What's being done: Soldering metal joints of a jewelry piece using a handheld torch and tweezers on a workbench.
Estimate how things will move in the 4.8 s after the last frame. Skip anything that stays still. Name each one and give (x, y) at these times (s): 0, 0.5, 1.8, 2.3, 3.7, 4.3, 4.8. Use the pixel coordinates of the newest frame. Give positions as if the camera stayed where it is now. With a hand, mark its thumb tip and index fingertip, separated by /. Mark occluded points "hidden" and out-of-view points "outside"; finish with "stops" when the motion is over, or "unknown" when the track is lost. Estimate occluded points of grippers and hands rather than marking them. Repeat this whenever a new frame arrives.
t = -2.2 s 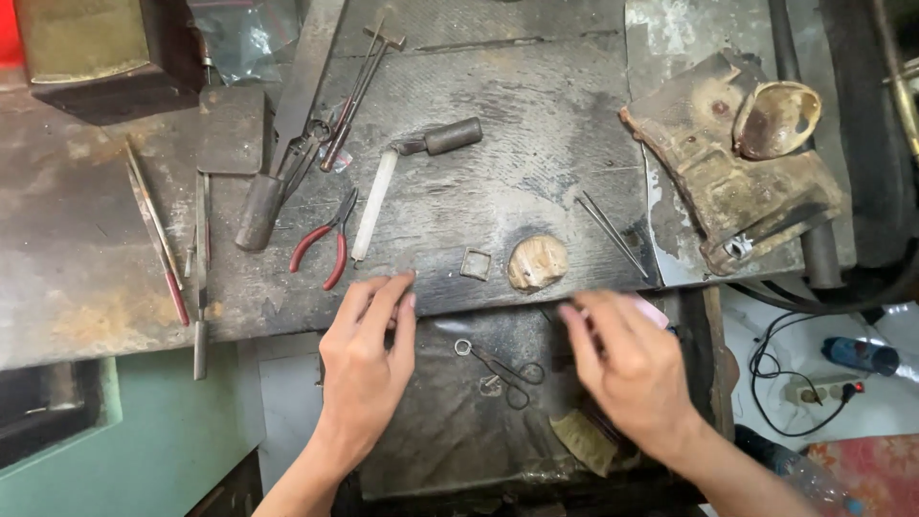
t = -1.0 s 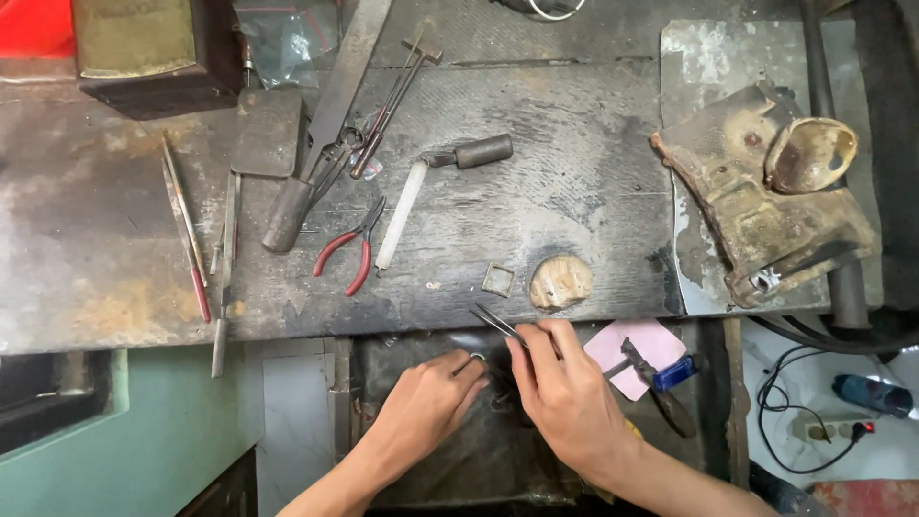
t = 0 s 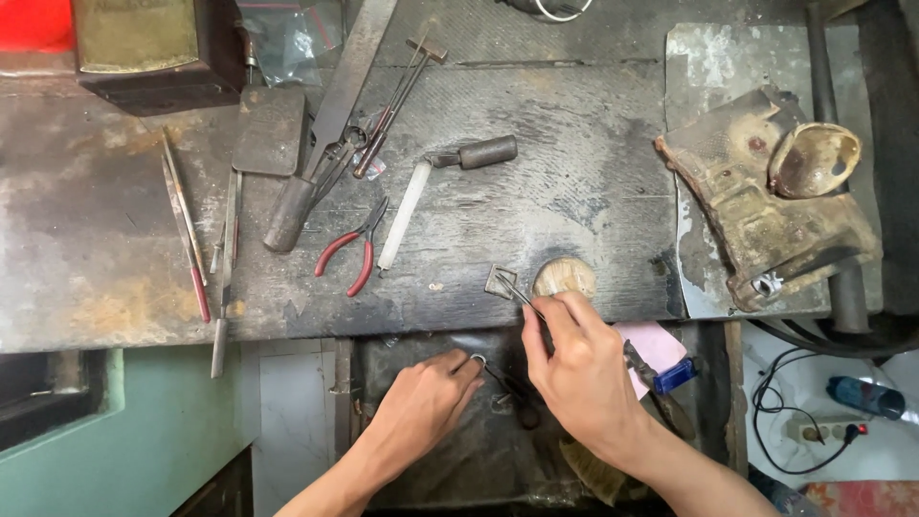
metal tweezers: (528, 303) (523, 299) (519, 301) (704, 346) (812, 340) (838, 349) (839, 336)
left hand: (479, 383)/(468, 378) (479, 383)/(467, 378) (475, 381)/(465, 378) (476, 371)/(457, 376) (470, 364)/(464, 344) stops
right hand: (527, 314)/(531, 301) (523, 308)/(526, 298) (522, 312)/(525, 299) (708, 356)/(717, 355) (807, 332)/(815, 334) (829, 347)/(841, 346) (830, 330)/(842, 332)

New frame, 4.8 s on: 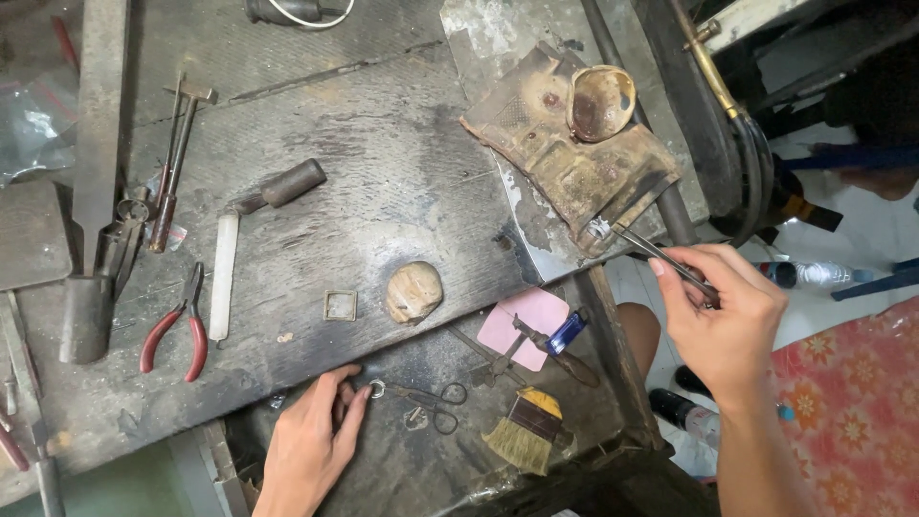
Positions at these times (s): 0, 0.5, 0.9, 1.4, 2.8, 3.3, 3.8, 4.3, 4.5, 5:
metal tweezers: (665, 261) (654, 259) (650, 260) (647, 258) (655, 238) (653, 240) (667, 241) (644, 261) (643, 260) (682, 253)
small silver jewelry piece: (600, 227) (600, 227) (601, 227) (599, 227) (601, 216) (603, 222) (617, 212) (602, 224) stops
right hand: (657, 258)/(667, 256) (648, 259)/(657, 255) (644, 261)/(654, 257) (641, 256)/(651, 258) (648, 236)/(654, 236) (649, 240)/(656, 243) (665, 238)/(669, 237) (640, 258)/(647, 256) (638, 260)/(650, 256) (675, 247)/(685, 246)

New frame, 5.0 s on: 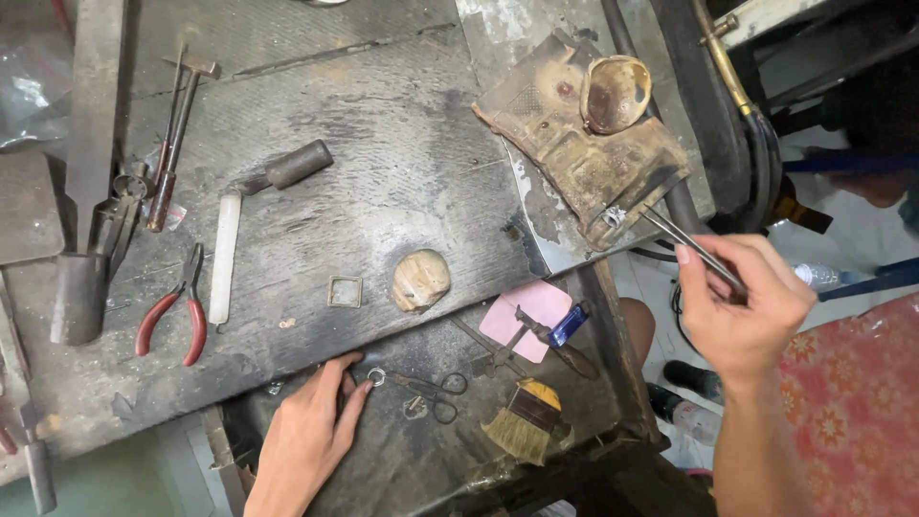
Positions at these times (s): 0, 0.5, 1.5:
metal tweezers: (692, 248) (668, 213) (676, 206)
right hand: (685, 243)/(696, 242) (659, 215)/(661, 209) (667, 209)/(670, 202)

